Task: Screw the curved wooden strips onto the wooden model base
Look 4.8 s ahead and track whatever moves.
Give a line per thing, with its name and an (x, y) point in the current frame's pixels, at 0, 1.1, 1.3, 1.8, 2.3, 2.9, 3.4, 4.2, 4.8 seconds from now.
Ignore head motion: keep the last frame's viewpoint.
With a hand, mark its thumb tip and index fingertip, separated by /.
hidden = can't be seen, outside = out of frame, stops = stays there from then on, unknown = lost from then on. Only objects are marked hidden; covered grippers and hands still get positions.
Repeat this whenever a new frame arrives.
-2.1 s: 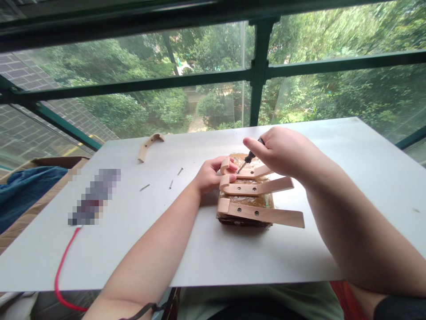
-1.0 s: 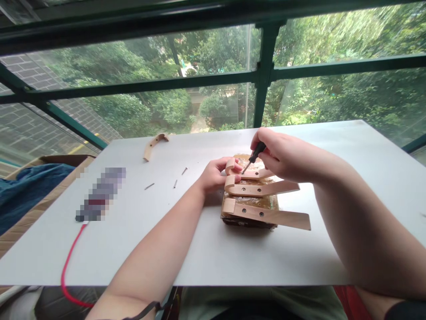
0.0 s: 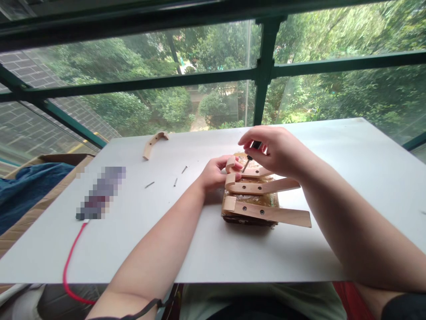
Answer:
right hand: (250, 150)/(241, 147) (252, 155)/(251, 152) (249, 155)/(253, 152) (248, 155)/(260, 151) (252, 159)/(240, 148) (254, 157)/(247, 153) (246, 155)/(261, 152) (259, 162)/(247, 162) (254, 159)/(250, 159)

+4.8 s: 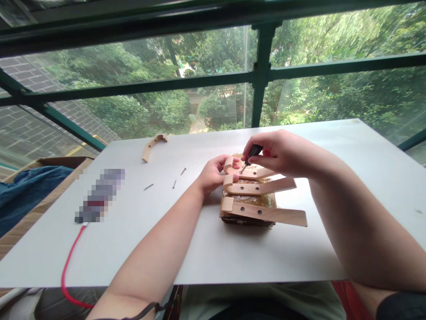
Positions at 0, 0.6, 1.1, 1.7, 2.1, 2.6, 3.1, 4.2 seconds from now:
left hand: (240, 179)/(237, 166) (224, 165)/(233, 164) (227, 166)/(234, 167) stops
right hand: (251, 160)/(247, 161) (244, 154)/(253, 155) (244, 155)/(233, 147) (259, 157)/(247, 155) (246, 157)/(253, 157) (242, 155)/(249, 155) (253, 156)/(241, 148) (241, 155)/(254, 152)

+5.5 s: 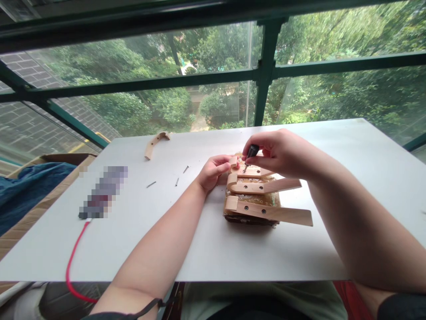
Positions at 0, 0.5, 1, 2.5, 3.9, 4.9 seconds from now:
right hand: (250, 161)/(248, 160) (247, 152)/(258, 153) (258, 159)/(245, 153) (249, 158)/(261, 155) (247, 163)/(254, 157) (251, 162)/(244, 163)

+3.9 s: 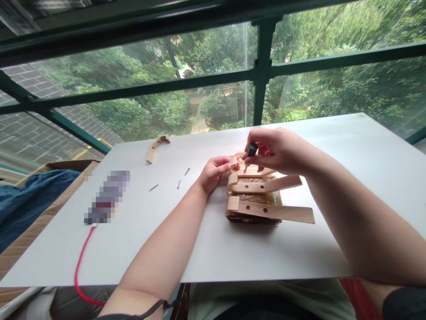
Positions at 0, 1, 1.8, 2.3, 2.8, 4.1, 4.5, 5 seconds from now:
right hand: (246, 163)/(253, 157) (250, 162)/(243, 162) (245, 157)/(252, 153) (253, 161)/(245, 159) (246, 161)/(262, 155) (245, 164)/(256, 159) (248, 159)/(250, 151) (255, 159)/(249, 158)

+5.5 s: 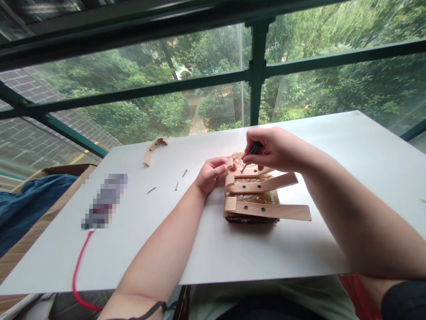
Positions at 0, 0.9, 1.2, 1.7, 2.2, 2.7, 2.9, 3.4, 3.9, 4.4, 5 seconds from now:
black-handled screwdriver: (252, 154) (248, 154) (246, 152) (247, 152) (249, 152) (249, 151) (249, 147) (261, 139) (262, 142) (256, 148) (255, 151)
right hand: (244, 161)/(253, 157) (246, 159)/(249, 156) (244, 159)/(249, 154) (242, 158)/(254, 153) (241, 153)/(256, 152) (240, 152)/(258, 151) (242, 145)/(261, 147) (255, 133)/(267, 135) (255, 135)/(266, 137) (249, 148)/(256, 147) (250, 154)/(258, 156)

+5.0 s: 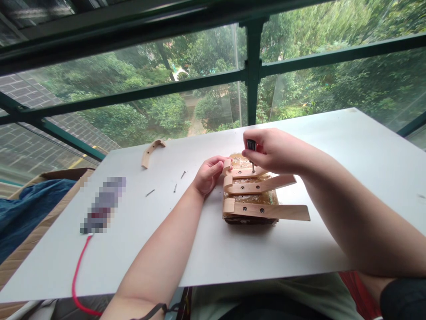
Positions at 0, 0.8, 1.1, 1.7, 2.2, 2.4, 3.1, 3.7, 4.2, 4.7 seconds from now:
black-handled screwdriver: (252, 150) (251, 150) (252, 150) (254, 147) (315, 142) (330, 162) (308, 167) (313, 167) stops
left hand: (224, 163)/(228, 165) (224, 163)/(228, 164) (222, 162)/(226, 162) (222, 164)/(227, 163) (214, 160)/(212, 154) (194, 169)/(187, 160) (201, 157)/(199, 154) (254, 167)/(251, 165) (251, 168)/(252, 167) (252, 170)/(252, 170)
right hand: (247, 154)/(255, 156) (245, 155)/(253, 155) (245, 154)/(254, 155) (249, 144)/(252, 147) (316, 116)/(314, 114) (321, 144)/(324, 143) (295, 157)/(294, 151) (301, 158)/(299, 158) stops

